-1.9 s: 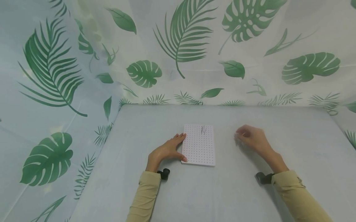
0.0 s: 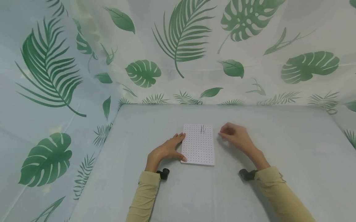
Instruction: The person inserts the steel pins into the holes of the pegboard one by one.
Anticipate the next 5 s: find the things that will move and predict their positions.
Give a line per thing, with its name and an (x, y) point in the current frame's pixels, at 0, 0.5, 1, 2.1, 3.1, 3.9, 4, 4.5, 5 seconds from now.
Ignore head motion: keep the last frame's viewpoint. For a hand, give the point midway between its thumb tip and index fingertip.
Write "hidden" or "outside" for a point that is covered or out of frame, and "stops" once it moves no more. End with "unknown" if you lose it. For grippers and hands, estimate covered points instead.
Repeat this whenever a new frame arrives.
thin steel pin: (219, 134) (215, 133) (209, 132) (202, 133) stops
right hand: (226, 134) (222, 132) (216, 130) (208, 132) (217, 134) (233, 136) (234, 136) (238, 137) (239, 139)

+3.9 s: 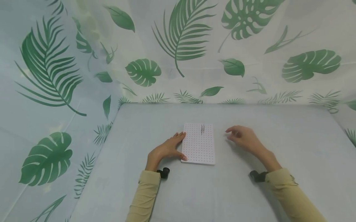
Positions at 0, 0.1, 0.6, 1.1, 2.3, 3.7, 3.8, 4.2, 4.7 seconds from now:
thin steel pin: hidden hidden hidden (235, 138) (236, 137) (238, 135) (237, 135) (238, 133) (229, 132)
right hand: (233, 135) (235, 135) (239, 136) (240, 138) (242, 137) (244, 133) (244, 133) (243, 132) (235, 130)

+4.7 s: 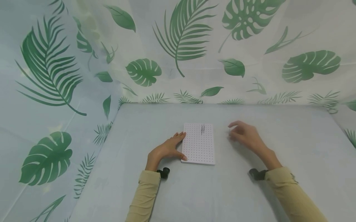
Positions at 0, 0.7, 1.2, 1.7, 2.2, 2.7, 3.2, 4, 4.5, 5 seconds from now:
thin steel pin: (229, 132) (217, 130) (212, 129) (206, 129) stops
right hand: (235, 130) (224, 128) (219, 128) (213, 128) (211, 130) (212, 130) (219, 131) (233, 134) (238, 136) (239, 135)

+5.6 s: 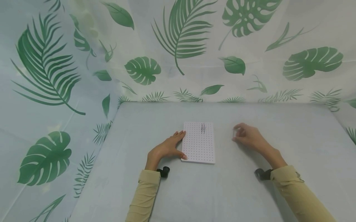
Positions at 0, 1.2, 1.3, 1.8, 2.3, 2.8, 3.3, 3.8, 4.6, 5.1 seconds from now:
thin steel pin: (234, 134) (224, 131) (222, 131) (215, 130) (212, 130) (207, 130) (203, 131) stops
right hand: (239, 134) (230, 131) (228, 130) (222, 130) (219, 128) (214, 129) (210, 130) (209, 132) (218, 133) (230, 134)

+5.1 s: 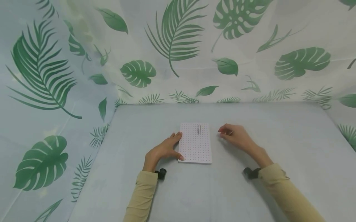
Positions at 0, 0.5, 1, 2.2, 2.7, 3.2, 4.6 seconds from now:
thin steel pin: (235, 135) (235, 135) (235, 135) (236, 135) (236, 133) (232, 131) (221, 130)
right hand: (226, 134) (235, 135) (242, 136) (243, 134) (243, 133) (239, 132) (227, 129)

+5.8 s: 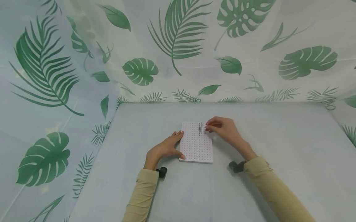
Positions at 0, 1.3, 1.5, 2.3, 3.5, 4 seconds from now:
right hand: (212, 127) (209, 130) (211, 130) (228, 131) (233, 135) (234, 134)

